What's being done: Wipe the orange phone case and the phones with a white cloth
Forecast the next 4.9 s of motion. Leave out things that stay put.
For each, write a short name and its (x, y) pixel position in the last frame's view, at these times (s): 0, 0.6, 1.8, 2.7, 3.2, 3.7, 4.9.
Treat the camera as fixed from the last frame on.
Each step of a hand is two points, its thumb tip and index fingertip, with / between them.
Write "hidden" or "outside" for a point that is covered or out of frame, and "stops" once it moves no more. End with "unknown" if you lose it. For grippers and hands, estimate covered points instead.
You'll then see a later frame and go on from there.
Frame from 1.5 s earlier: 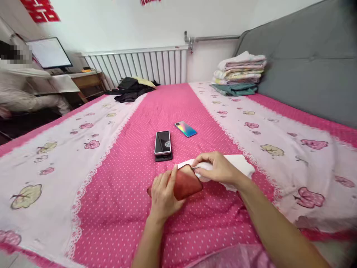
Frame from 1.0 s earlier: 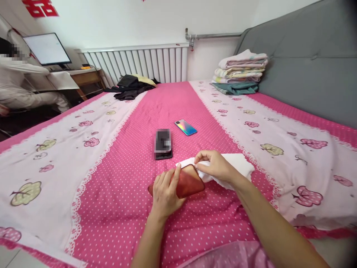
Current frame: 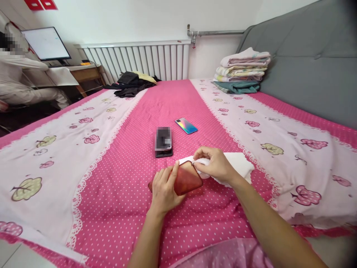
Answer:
translucent orange phone case: (178, 180) (177, 180) (179, 183) (179, 182) (180, 181) (166, 168) (165, 171)
white cloth: (233, 165) (233, 165) (231, 166) (230, 166) (230, 166) (229, 168) (213, 153)
left hand: (189, 188)/(178, 161) (187, 186)/(178, 161) (189, 190)/(181, 163) (189, 190)/(181, 163) (189, 189)/(181, 162) (164, 169)/(133, 163) (170, 174)/(170, 167)
right hand: (196, 164)/(194, 160) (198, 167)/(192, 167) (190, 161)/(191, 162) (190, 161)/(192, 162) (188, 163)/(189, 159) (187, 159)/(187, 156) (231, 134)/(231, 129)

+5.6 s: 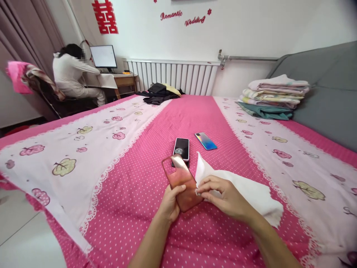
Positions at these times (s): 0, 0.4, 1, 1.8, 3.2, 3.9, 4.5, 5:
translucent orange phone case: (182, 183) (190, 190) (184, 185) (193, 191) (197, 195) (200, 182) (199, 184) (194, 179)
left hand: (188, 187)/(188, 180) (194, 193)/(194, 185) (191, 189)/(191, 182) (199, 200)/(201, 193) (198, 206)/(199, 199) (210, 205)/(195, 171) (208, 202)/(202, 175) (202, 197)/(200, 176)
right hand: (203, 194)/(197, 196) (200, 187)/(197, 183) (205, 199)/(199, 201) (203, 183)/(199, 184) (212, 170)/(207, 171) (203, 180)/(206, 171) (199, 182)/(201, 180) (196, 184)/(195, 175)

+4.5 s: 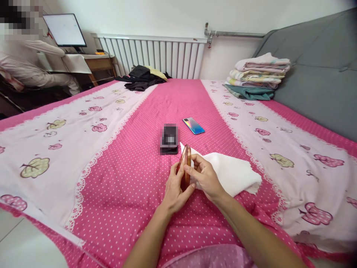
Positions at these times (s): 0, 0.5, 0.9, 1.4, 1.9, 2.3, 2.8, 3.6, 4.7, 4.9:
translucent orange phone case: (186, 168) (180, 165) (181, 166) (178, 169) (176, 166) (174, 164) (173, 164) (173, 164) (166, 167) (166, 168)
white cloth: (229, 173) (227, 172) (224, 174) (224, 174) (223, 175) (221, 175) (221, 177) (221, 176) (217, 176) (216, 177)
left hand: (194, 183)/(188, 159) (188, 180)/(186, 161) (188, 181)/(187, 162) (185, 179)/(186, 162) unknown
right hand: (184, 166)/(186, 165) (182, 169)/(180, 161) (183, 169)/(181, 152) (181, 168)/(176, 157) (179, 170)/(173, 160) (176, 174)/(169, 165) (176, 175)/(168, 165) (175, 174)/(173, 170) (168, 188)/(160, 192) (168, 190)/(161, 196)

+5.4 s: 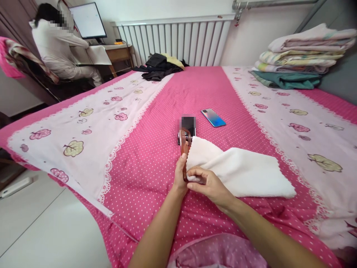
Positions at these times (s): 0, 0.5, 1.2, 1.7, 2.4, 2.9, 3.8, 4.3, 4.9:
white cloth: (241, 171) (241, 172) (242, 173) (242, 171) (251, 171) (249, 170) (244, 170) (295, 172) outside
left hand: (184, 152)/(191, 143) (184, 154)/(191, 146) (181, 152)/(190, 145) (178, 151)/(187, 143) (180, 151)/(186, 142) (182, 151)/(187, 141) (191, 162)/(190, 147) (180, 154)/(183, 143) (180, 152)/(184, 143)
right hand: (188, 186)/(187, 178) (195, 183)/(188, 184) (194, 174)/(186, 180) (193, 172)/(191, 176) (204, 160)/(198, 152) (201, 152)/(198, 151) (195, 172)/(197, 171) unknown

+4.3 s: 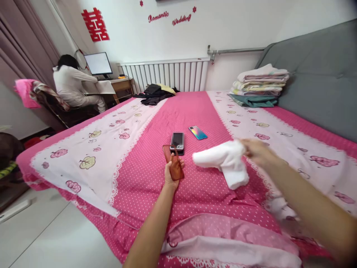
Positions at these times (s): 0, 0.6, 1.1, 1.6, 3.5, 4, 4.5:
white cloth: (253, 169) (299, 167) stops

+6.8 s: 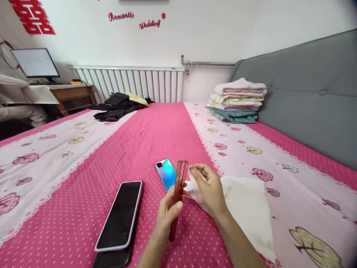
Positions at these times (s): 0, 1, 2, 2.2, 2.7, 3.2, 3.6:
translucent orange phone case: (178, 197) (188, 195) (181, 195) (180, 199) (172, 195) (158, 191) (164, 192)
white cloth: (244, 209) (243, 207) (235, 211) stops
left hand: (181, 201)/(184, 181) (191, 215)/(186, 183) (190, 213)/(181, 180) (187, 208)/(183, 179) (173, 199)/(175, 179) (153, 190)/(164, 173) (150, 187)/(169, 173)
right hand: (193, 169)/(191, 169) (184, 180)/(191, 186) (176, 196)/(179, 199) (180, 187)/(185, 192) (177, 187)/(181, 192) (178, 193)/(184, 196) (186, 177)/(190, 181)

